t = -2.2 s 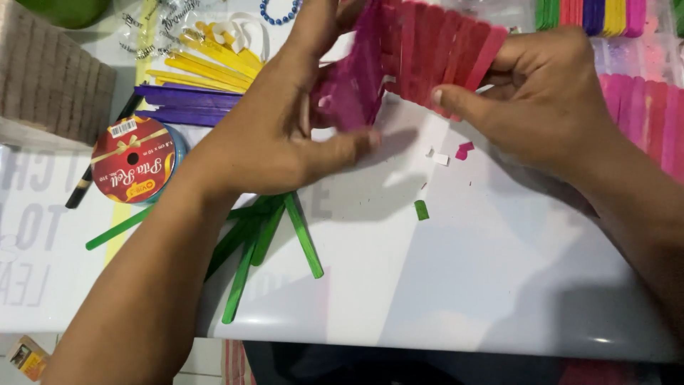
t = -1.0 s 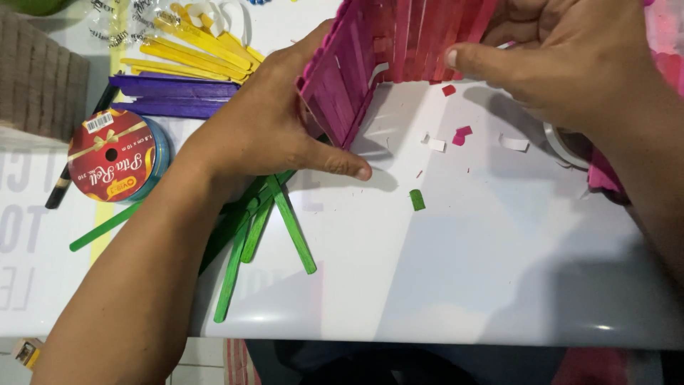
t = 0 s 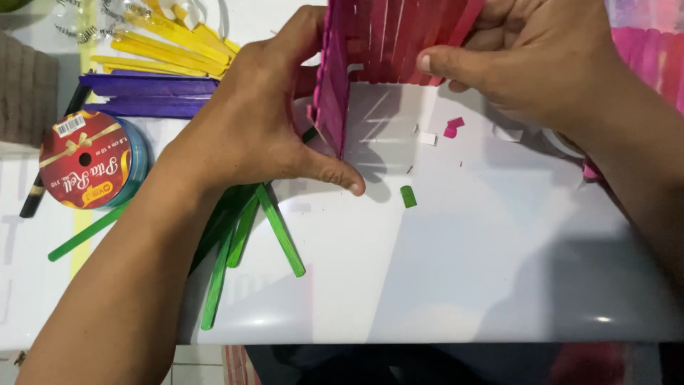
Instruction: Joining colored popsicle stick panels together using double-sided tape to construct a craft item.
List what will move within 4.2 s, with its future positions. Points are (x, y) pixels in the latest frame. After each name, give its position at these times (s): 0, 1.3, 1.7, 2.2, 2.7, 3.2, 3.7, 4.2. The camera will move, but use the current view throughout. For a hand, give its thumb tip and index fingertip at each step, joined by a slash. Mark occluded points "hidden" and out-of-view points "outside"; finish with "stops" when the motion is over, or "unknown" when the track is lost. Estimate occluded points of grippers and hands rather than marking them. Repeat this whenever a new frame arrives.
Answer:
joined magenta and red popsicle stick panels: (363, 43) (356, 34) (358, 39) (356, 41) (305, 15) (308, 20) (307, 24) (319, 27)
small pink stick piece: (456, 122) (456, 122) (456, 122) (456, 122) (456, 122) (448, 123) (446, 117) (467, 107)
left hand: (369, 192)/(358, 22) (357, 205)/(346, 16) (356, 205)/(352, 22) (362, 183)/(346, 1) (323, 74)/(294, 28) (338, 87)/(309, 24) (337, 92)/(314, 4) (285, 140)/(334, 36)
right hand: (419, 56)/(423, 31) (411, 69)/(412, 28) (410, 71)/(412, 23) (428, 46)/(439, 13) (467, 119)/(455, 121) (470, 118)/(463, 121) (469, 105)/(481, 117) (475, 104)/(485, 110)

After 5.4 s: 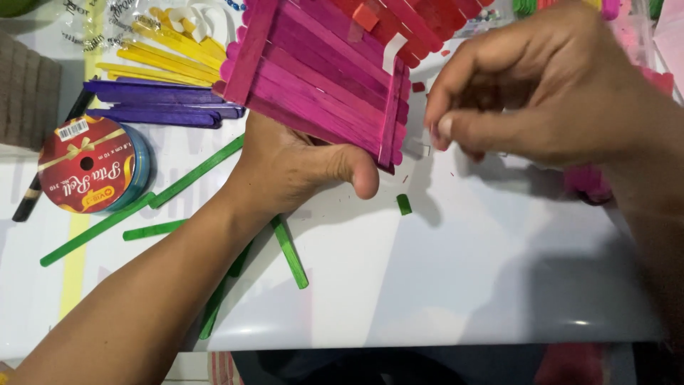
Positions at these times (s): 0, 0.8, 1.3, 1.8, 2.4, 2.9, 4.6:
joined magenta and red popsicle stick panels: (347, 51) (349, 53) (381, 65) (389, 76) (389, 80) (386, 83) (383, 75)
small pink stick piece: (435, 133) (424, 99) (418, 78) (409, 75) (408, 73) (386, 82) hidden
left hand: (391, 177)/(373, 122) (403, 169)/(378, 125) (425, 217)/(398, 153) (436, 255)/(409, 147) (440, 257)/(393, 186) (436, 251)/(408, 131) (418, 253)/(376, 54)
right hand: (429, 125)/(432, 121) (448, 77)/(448, 81) (434, 84)/(465, 118) (430, 100)/(461, 128) (431, 101)/(455, 113) (418, 95)/(433, 99) unknown

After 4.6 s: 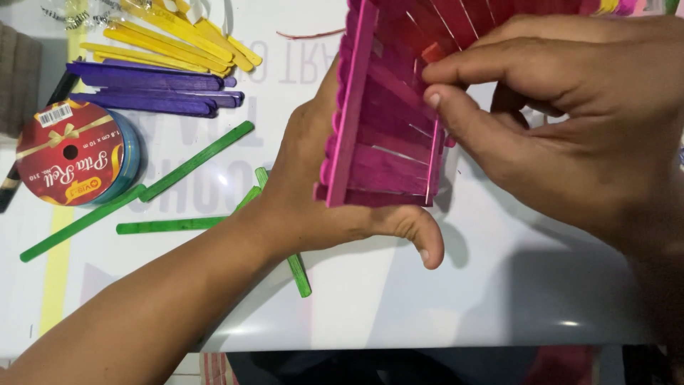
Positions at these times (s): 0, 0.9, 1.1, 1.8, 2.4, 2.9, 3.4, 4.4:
joined magenta and red popsicle stick panels: (406, 70) (428, 68) (423, 71) (404, 139) (403, 140) (406, 140) (408, 138) (404, 121)
left hand: (437, 262)/(397, 46) (406, 186)/(417, 105) (388, 94)/(404, 69) (370, 147)/(360, 74) (392, 149)/(388, 162) (397, 153)/(392, 169) (398, 145)/(387, 170) (364, 118)/(355, 57)

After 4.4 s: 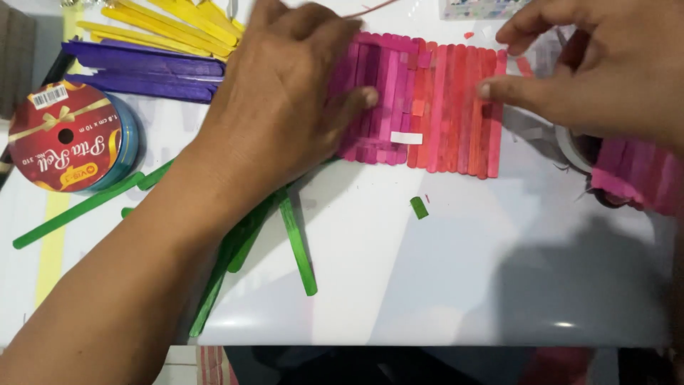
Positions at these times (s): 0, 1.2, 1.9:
joined magenta and red popsicle stick panels: (411, 104) (413, 15) outside
left hand: (371, 99)/(364, 32) (359, 16)/outside (423, 122)/outside
right hand: (477, 93)/(505, 51) (504, 26)/(524, 11) (445, 46)/(462, 8)

